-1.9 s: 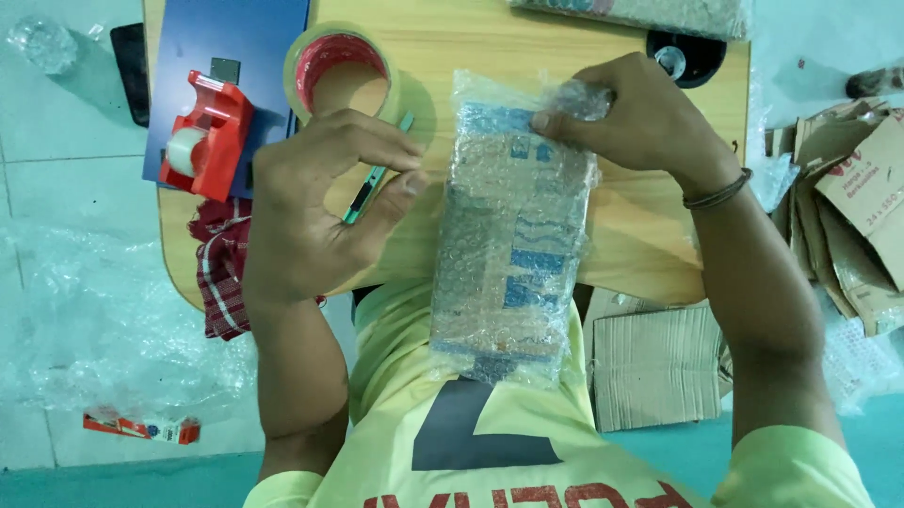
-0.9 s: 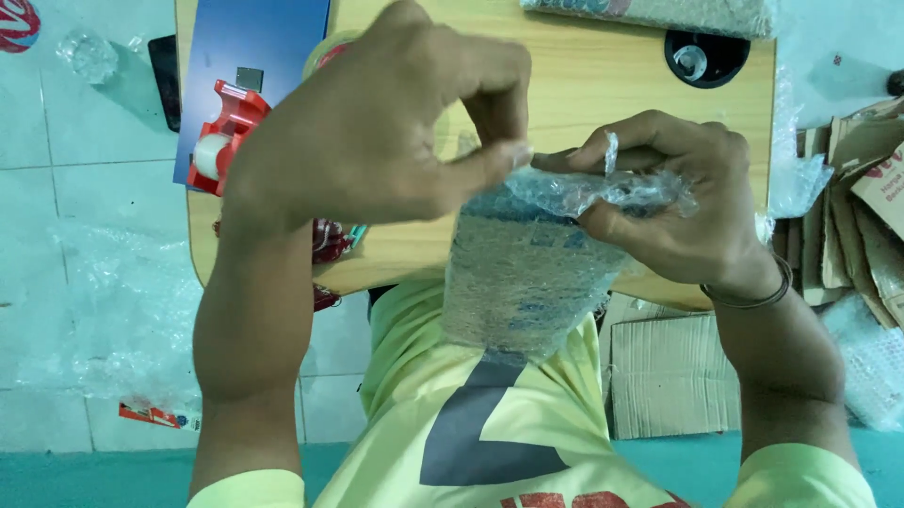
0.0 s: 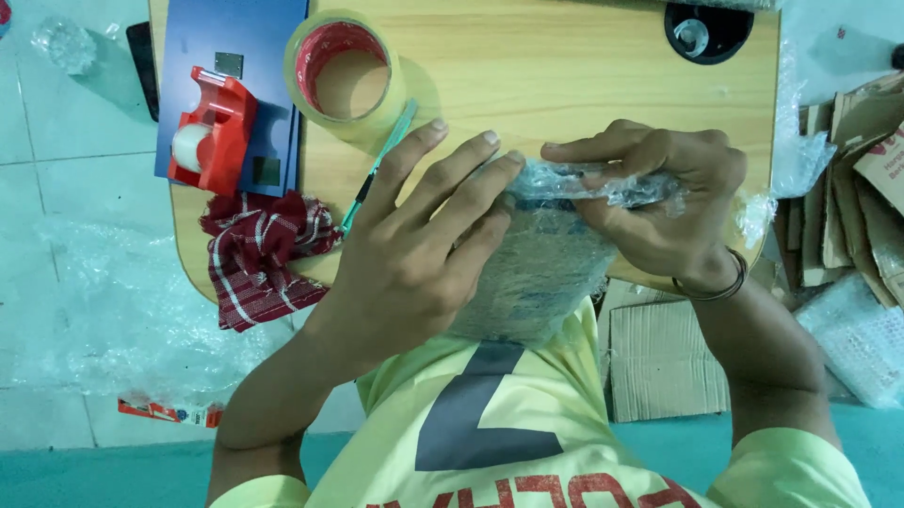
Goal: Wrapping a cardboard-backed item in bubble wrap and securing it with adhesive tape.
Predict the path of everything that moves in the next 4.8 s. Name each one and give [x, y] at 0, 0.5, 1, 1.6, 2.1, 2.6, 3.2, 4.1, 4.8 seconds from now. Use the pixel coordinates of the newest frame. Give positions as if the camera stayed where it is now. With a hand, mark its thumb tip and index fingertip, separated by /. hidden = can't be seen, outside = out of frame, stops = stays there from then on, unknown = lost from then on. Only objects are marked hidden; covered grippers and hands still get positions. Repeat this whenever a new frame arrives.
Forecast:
bubble-wrapped cardboard package: [537, 254] [544, 265] [541, 267] [540, 257] [531, 257] [530, 259] [530, 272] [522, 279] [524, 232]
left hand: [499, 219]/[504, 207] [508, 235]/[491, 246] [481, 253]/[481, 261] [504, 243]/[489, 226] [494, 281]/[483, 199] [510, 242]/[505, 169] [517, 269]/[523, 206] [502, 281]/[505, 225] [267, 137]/[140, 75]
right hand: [573, 219]/[604, 193] [570, 249]/[611, 234] [563, 259]/[593, 240] [572, 240]/[601, 225] [569, 245]/[598, 229] [568, 254]/[590, 225] [576, 280]/[592, 254] [564, 285]/[594, 273] [569, 171]/[645, 67]

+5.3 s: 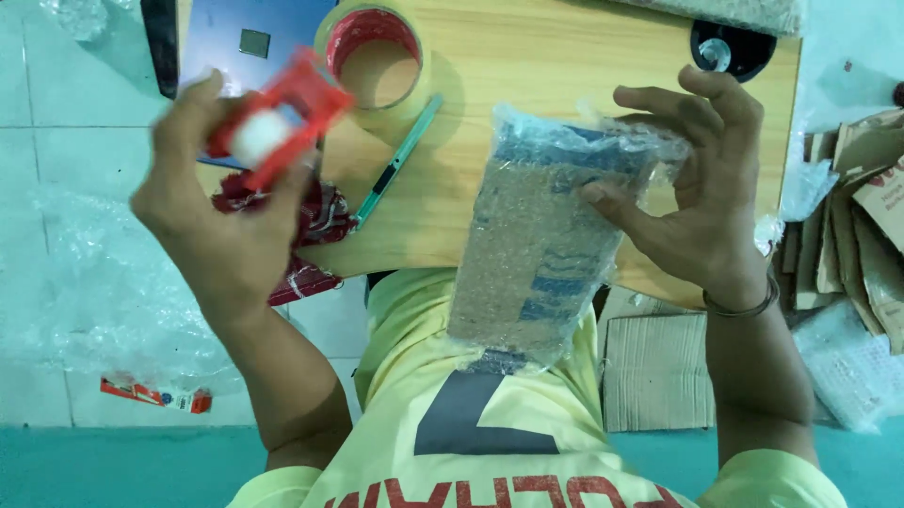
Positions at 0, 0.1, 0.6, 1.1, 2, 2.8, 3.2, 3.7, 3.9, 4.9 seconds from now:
red tape dispenser: [280, 124] [366, 167] [508, 207] [517, 207] [497, 203] [502, 205] [506, 212] [505, 215] [506, 217] [261, 101]
left hand: [318, 155]/[226, 83] [391, 192]/[319, 125] [502, 246]/[501, 184] [508, 236]/[509, 180] [487, 243]/[470, 166] [489, 225]/[480, 176] [490, 239]/[480, 185] [490, 243]/[481, 187] [493, 243]/[482, 189] [302, 127]/[220, 85]
right hand: [594, 194]/[686, 82] [594, 192]/[678, 78] [512, 251]/[549, 183] [550, 245]/[567, 233] [589, 231]/[627, 235] [586, 229]/[614, 226] [580, 237]/[597, 227] [578, 241]/[598, 233] [581, 246]/[600, 235] [602, 201]/[601, 187]

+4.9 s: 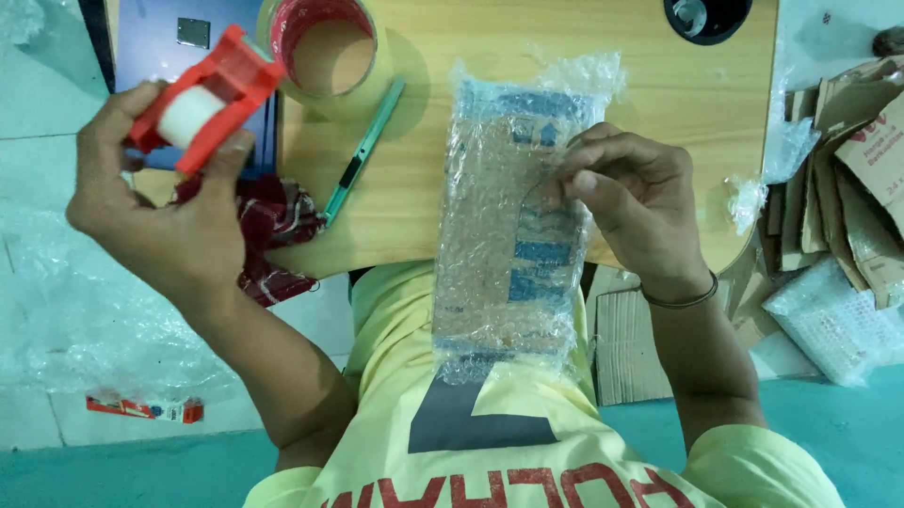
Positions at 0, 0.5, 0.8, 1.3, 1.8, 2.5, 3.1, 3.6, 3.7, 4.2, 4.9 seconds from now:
bubble-wrapped cardboard package: [514, 223] [514, 223] [514, 223] [514, 223] [514, 223] [517, 235] [529, 259] [548, 254] [552, 254] [545, 254] [537, 250]
red tape dispenser: [206, 103] [185, 119] [192, 115] stops
left hand: [256, 127]/[156, 89] [236, 148]/[140, 96] [261, 133]/[116, 89] [545, 181]/[596, 113] [530, 169]/[547, 186] [502, 25]/[501, 11] [571, 147]/[571, 144] [576, 182]/[605, 168] [584, 183]/[615, 166] [585, 226]/[604, 194] [596, 234]/[597, 211]
right hand: [576, 183]/[574, 169] [578, 183]/[585, 157] [614, 161]/[691, 103] [603, 197]/[655, 120] [639, 187]/[630, 126] [580, 138]/[607, 123] [566, 181]/[600, 158] [576, 173]/[609, 166] [589, 160]/[619, 161] [596, 187]/[626, 181] [594, 222]/[614, 167]

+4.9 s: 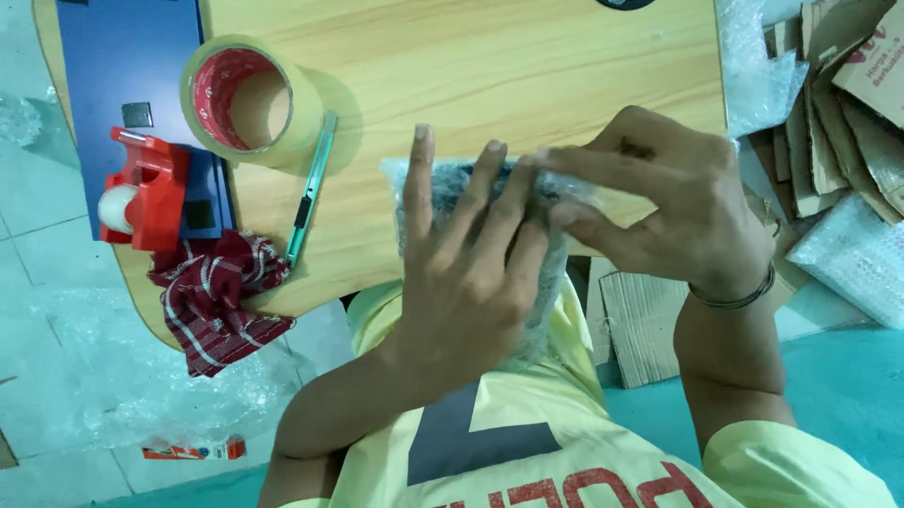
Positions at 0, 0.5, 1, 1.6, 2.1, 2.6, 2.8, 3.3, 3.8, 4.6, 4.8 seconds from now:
bubble-wrapped cardboard package: [492, 254] [492, 252] [497, 251] [503, 251] [508, 251] [496, 243] [519, 225] [574, 163] [590, 168] [381, 254] [387, 288]
left hand: [539, 230]/[537, 205] [534, 214]/[532, 223] [533, 246]/[544, 217] [543, 269]/[560, 223] [505, 294]/[519, 276] [459, 289]/[446, 269] [440, 298]/[404, 260] [451, 302]/[421, 240] [406, 263]/[396, 237] [283, 188]/[264, 189] [339, 206]/[329, 206]
right hand: [548, 212]/[553, 153] [561, 176]/[561, 159] [570, 181]/[556, 166] [562, 176]/[561, 178] [544, 211]/[565, 184] [550, 216]/[549, 149] [594, 165]/[614, 127] [737, 178]/[718, 133] [800, 178]/[786, 125] [677, 327]/[612, 166] [571, 305]/[538, 163]

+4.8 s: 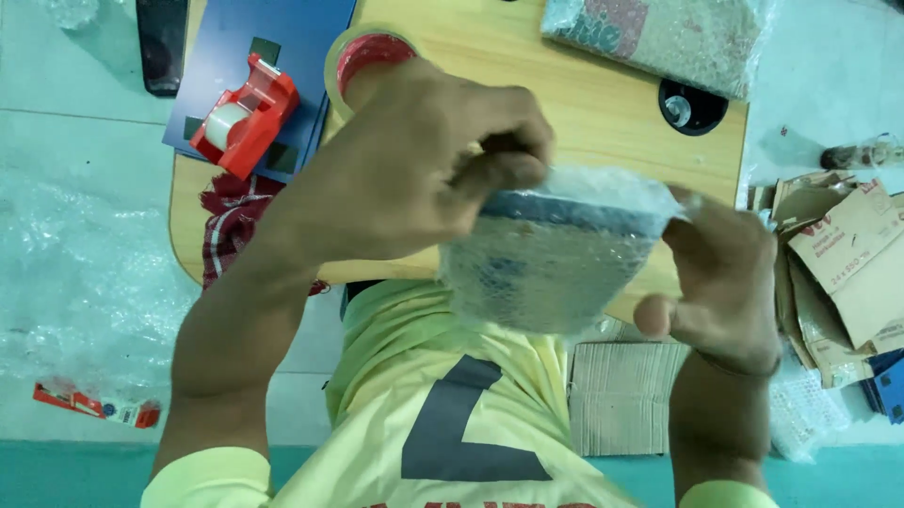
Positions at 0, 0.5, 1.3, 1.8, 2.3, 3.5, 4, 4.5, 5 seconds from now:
bubble-wrapped cardboard package: [554, 247] [532, 246] [520, 219] stops
red tape dispenser: [244, 117] [244, 117] [357, 170] [470, 194] [478, 212] [476, 217] [476, 220] [490, 221] [491, 223]
left hand: [528, 173]/[538, 168] [454, 123]/[450, 59] [365, 202]/[344, 124] [462, 232]/[475, 170] [436, 241]/[472, 188] [433, 247]/[470, 181] [436, 249]/[471, 184] [455, 248]/[484, 187] [461, 255]/[481, 187]
right hand: [643, 315]/[625, 205] [613, 217]/[621, 245] [613, 202]/[685, 110] [492, 237]/[519, 219] [558, 252]/[578, 251] [548, 247]/[570, 246] [546, 248]/[565, 249] [557, 246]/[575, 253] [555, 245]/[568, 255]

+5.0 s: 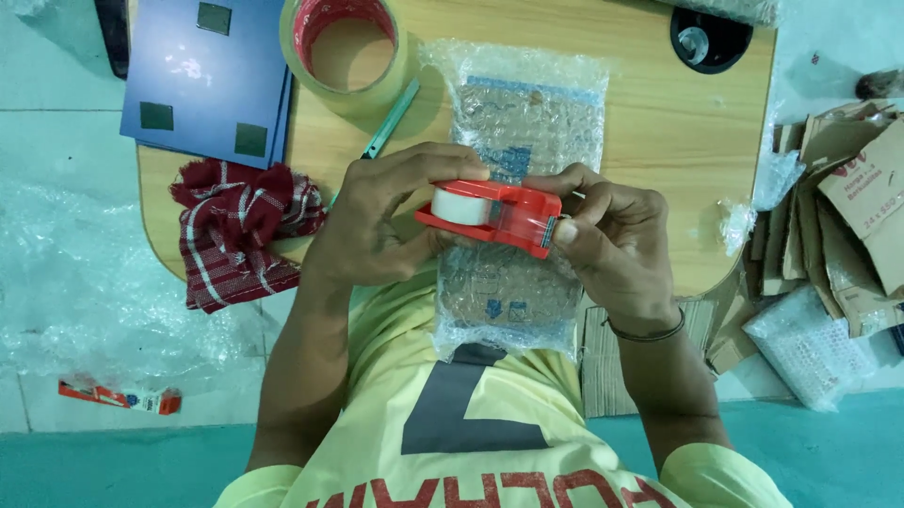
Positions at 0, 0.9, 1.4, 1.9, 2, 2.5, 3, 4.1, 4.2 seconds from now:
bubble-wrapped cardboard package: [520, 203] [520, 203] [520, 203] [520, 203] [520, 203] [520, 203] [520, 203] [539, 202] [548, 205]
red tape dispenser: [489, 214] [487, 214] [484, 217] [309, 132] [259, 116] [218, 111] stops
left hand: [460, 246]/[477, 173] [473, 248]/[479, 175] [469, 250]/[479, 179] [331, 179]/[277, 100] [296, 153]/[229, 85] [261, 158]/[169, 79] [483, 333]/[500, 275] [349, 131]/[328, 134] [348, 131]/[328, 133]
right hand: [562, 232]/[576, 243] [560, 231]/[565, 236] [567, 230]/[575, 234] [597, 244]/[604, 242] [630, 257]/[595, 240] [581, 246]/[576, 223] [556, 296]/[515, 161] [615, 101]/[613, 94] [621, 115]/[630, 100]

